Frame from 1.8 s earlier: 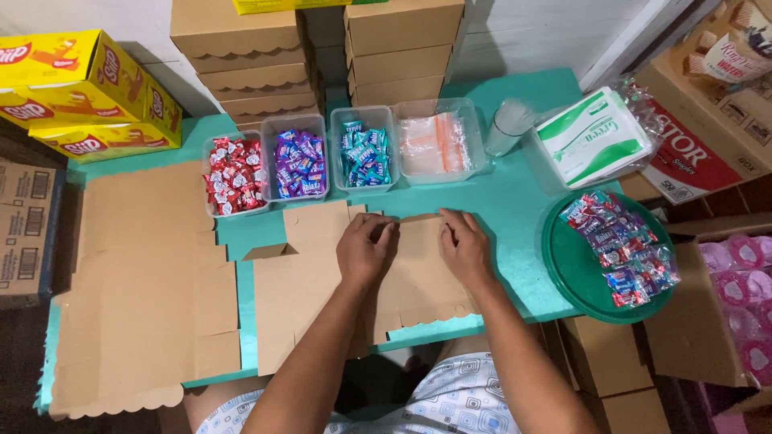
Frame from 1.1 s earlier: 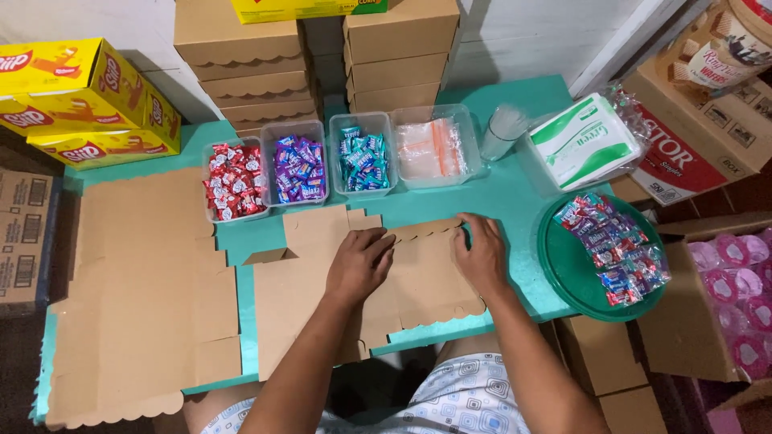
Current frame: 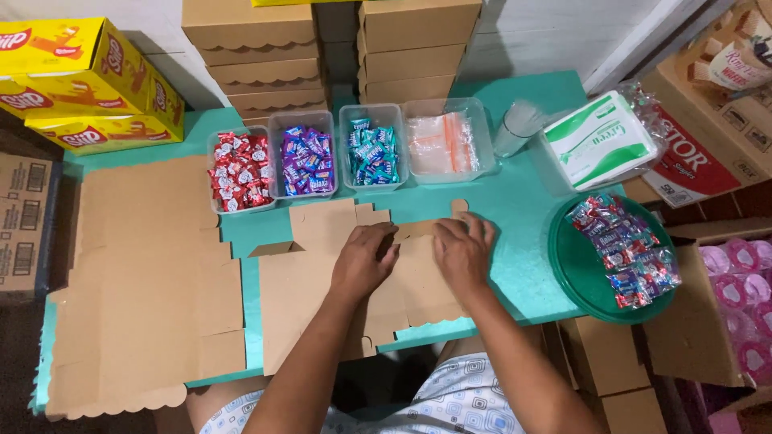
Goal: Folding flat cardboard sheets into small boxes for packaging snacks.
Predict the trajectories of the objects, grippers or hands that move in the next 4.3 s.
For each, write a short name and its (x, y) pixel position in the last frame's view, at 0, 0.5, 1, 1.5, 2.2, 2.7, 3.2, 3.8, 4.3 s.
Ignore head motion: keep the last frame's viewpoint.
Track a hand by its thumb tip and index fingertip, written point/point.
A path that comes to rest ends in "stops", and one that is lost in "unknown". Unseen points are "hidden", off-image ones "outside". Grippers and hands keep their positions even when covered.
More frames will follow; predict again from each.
left hand: (396, 248)/(395, 229) (394, 249)/(389, 238) (391, 252)/(400, 224) (394, 244)/(394, 215) (455, 229)/(453, 209) (462, 229)/(466, 225) (457, 238)/(452, 221) (454, 240)/(462, 221) (450, 240)/(457, 210)
right hand: (439, 234)/(433, 233) (402, 239)/(402, 239) (443, 234)/(441, 219) (442, 232)/(437, 215) (469, 211)/(462, 199) (477, 224)/(469, 221) (464, 226)/(458, 224) (474, 228)/(471, 226) (468, 229)/(460, 210)

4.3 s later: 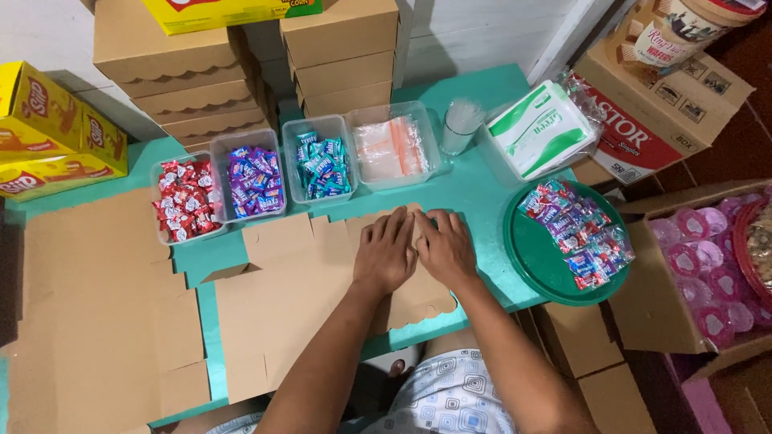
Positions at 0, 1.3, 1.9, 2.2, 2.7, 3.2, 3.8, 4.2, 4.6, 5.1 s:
left hand: (409, 245)/(412, 215) (438, 295)/(437, 290) (432, 282)/(432, 277) (430, 280)/(434, 278) (431, 278)/(434, 275) (392, 333)/(392, 306) (373, 307)/(375, 305) (370, 301)/(368, 293) (368, 299)/(369, 292) (362, 302)/(367, 296)
right hand: (425, 232)/(416, 214) (447, 286)/(445, 283) (445, 283)/(445, 280) (436, 281)/(435, 284) (448, 280)/(447, 278) (448, 310)/(441, 277) (432, 304)/(429, 292) (428, 289)/(423, 286) (434, 297)/(427, 295) (415, 291)/(414, 297)

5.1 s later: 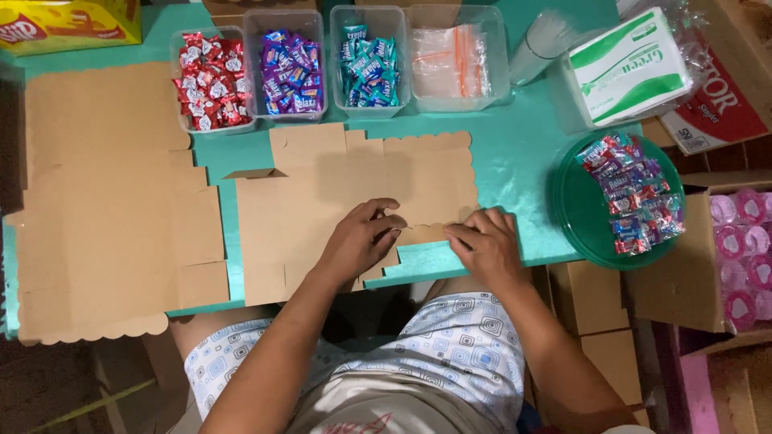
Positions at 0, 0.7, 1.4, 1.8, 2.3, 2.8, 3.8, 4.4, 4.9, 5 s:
left hand: (396, 235)/(401, 229) (393, 232)/(400, 229) (368, 290)/(367, 249) (352, 270)/(369, 249) (364, 242)/(363, 231) (359, 238)/(362, 229) (301, 322)/(306, 273) (302, 298)/(305, 264) (297, 238)/(295, 231) (296, 236)/(297, 223)
right hand: (451, 230)/(449, 235) (440, 234)/(440, 236) (401, 264)/(397, 247) (394, 256)/(393, 251) (395, 235)/(395, 235) (368, 239)/(368, 239) (371, 287)/(360, 259) (367, 274)/(355, 248) (354, 234)/(353, 216) (355, 232)/(358, 222)

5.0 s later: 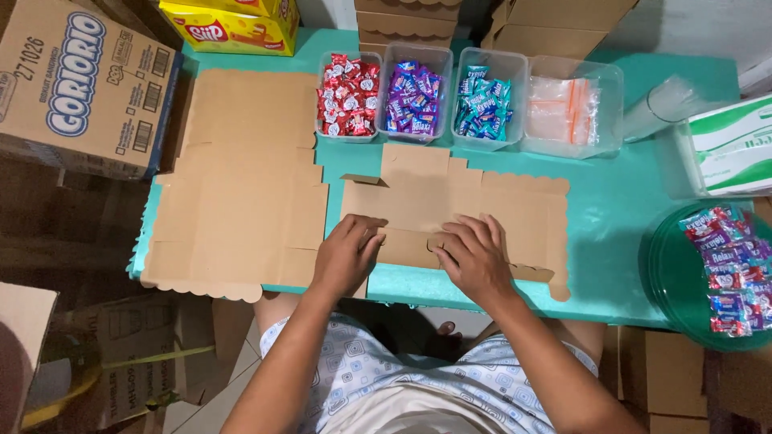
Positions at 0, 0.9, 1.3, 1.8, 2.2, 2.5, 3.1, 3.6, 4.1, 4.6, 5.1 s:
left hand: (383, 238)/(385, 226) (373, 250)/(376, 231) (374, 250)/(374, 229) (371, 250)/(372, 231) (439, 271)/(448, 259) (442, 269)/(449, 249) (447, 262)/(450, 250) (475, 264)/(456, 254) (476, 265)/(458, 257) (340, 277)/(345, 265) (337, 305)/(342, 268)
right hand: (434, 246)/(439, 237) (388, 241)/(390, 237) (398, 247)/(396, 239) (492, 269)/(494, 261) (500, 277)/(497, 271) (481, 260)/(473, 251) (499, 280)/(499, 271) (554, 277)/(555, 265) (547, 269)/(549, 267) (484, 272)/(482, 269) (358, 276)/(357, 251)

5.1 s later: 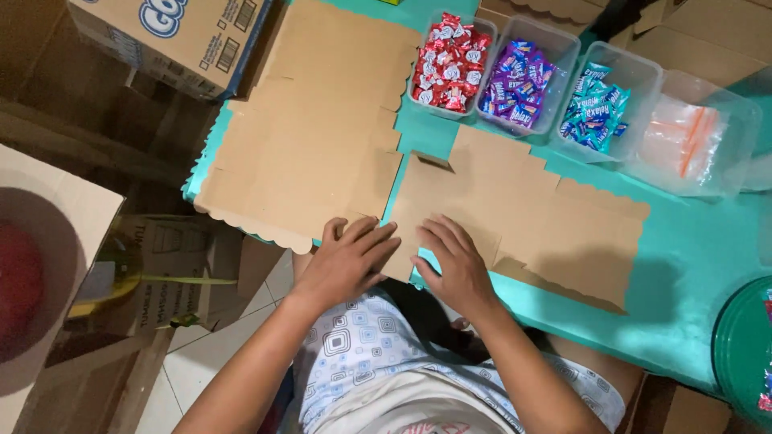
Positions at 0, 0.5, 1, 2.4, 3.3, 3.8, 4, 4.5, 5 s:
flat brown cardboard box blank with scalloped edges: (507, 223) (507, 230) (506, 229) (504, 236) (505, 234) (500, 243) (502, 241) (503, 243) (505, 234)
left hand: (381, 276)/(396, 241) (409, 234)/(412, 215) (398, 216)/(402, 210) (389, 260)/(395, 248) (485, 251)/(467, 192) (505, 291)/(480, 219) (504, 288)/(483, 217) (477, 219)/(472, 170) (464, 194)/(452, 153)
right hand: (412, 253)/(418, 228) (426, 252)/(431, 233) (430, 234)/(424, 231) (445, 248)/(453, 226) (526, 265)/(561, 222) (508, 303)/(560, 260) (516, 298)/(562, 257) (502, 243)/(528, 202) (496, 229)/(527, 192)

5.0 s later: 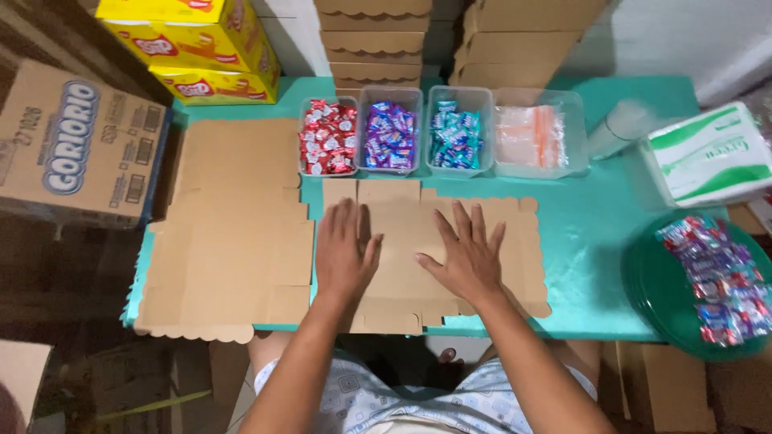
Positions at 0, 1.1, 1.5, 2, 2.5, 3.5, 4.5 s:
flat brown cardboard box blank with scalloped edges: (428, 257) (435, 257) (434, 259) (430, 256) (430, 256) (432, 260) (402, 258)
left hand: (381, 233)/(359, 202) (368, 330)/(366, 276) (367, 314)/(372, 281) (356, 318)/(350, 286) (355, 320)/(349, 288) (396, 310)/(349, 268) (317, 307)/(354, 277)
right hand: (419, 255)/(436, 214) (416, 263)/(435, 216) (418, 258)/(434, 217) (375, 326)/(367, 313) (377, 223)/(371, 207) (415, 310)/(403, 299) (428, 292)/(426, 275)

